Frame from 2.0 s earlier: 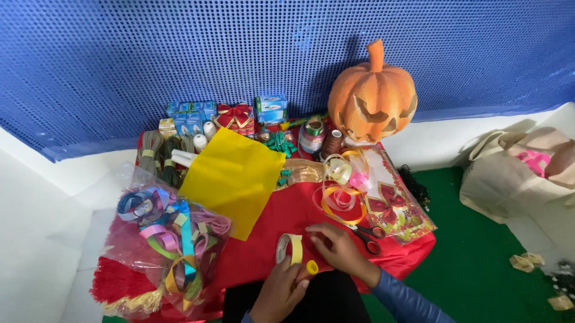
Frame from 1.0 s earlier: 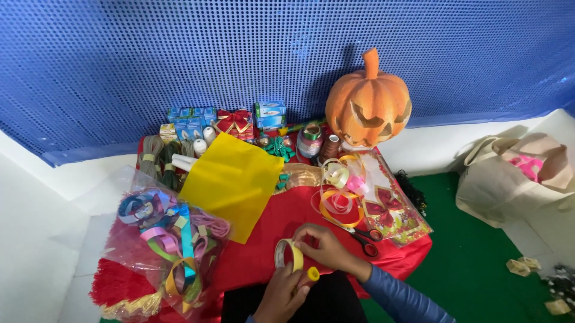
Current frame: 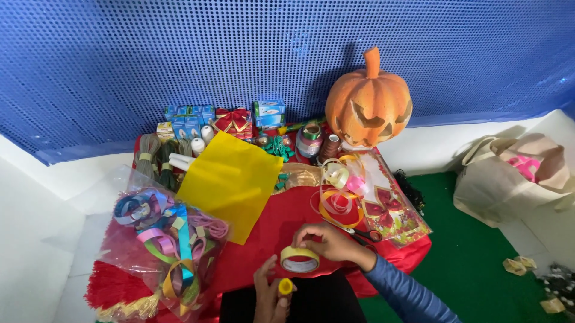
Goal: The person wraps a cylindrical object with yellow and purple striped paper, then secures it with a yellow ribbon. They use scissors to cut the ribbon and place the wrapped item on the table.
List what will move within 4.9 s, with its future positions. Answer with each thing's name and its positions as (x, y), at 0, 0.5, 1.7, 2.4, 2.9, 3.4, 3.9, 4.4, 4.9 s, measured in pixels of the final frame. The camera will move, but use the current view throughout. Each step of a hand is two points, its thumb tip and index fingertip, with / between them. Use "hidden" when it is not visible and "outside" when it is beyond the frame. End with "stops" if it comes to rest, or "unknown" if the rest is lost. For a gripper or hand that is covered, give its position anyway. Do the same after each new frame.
rolled cylinder with yellow end: (285, 289) (293, 285) (305, 286) (307, 280) stops
black-handled scissors: (358, 236) (358, 236) (358, 236) (359, 237) (355, 251) (350, 266) (350, 269) (350, 277) (340, 281)
left hand: (283, 298)/(294, 288) (288, 291)/(300, 273) (302, 292)/(301, 293) (304, 284)/(303, 292) stops
right hand: (298, 243)/(296, 247) (303, 259)/(302, 265) (381, 223)/(377, 214) (370, 250)/(366, 233) (366, 270)/(366, 253) (365, 289)/(366, 275) (357, 295)/(360, 278) (358, 307)/(353, 289) (349, 308)/(339, 291)

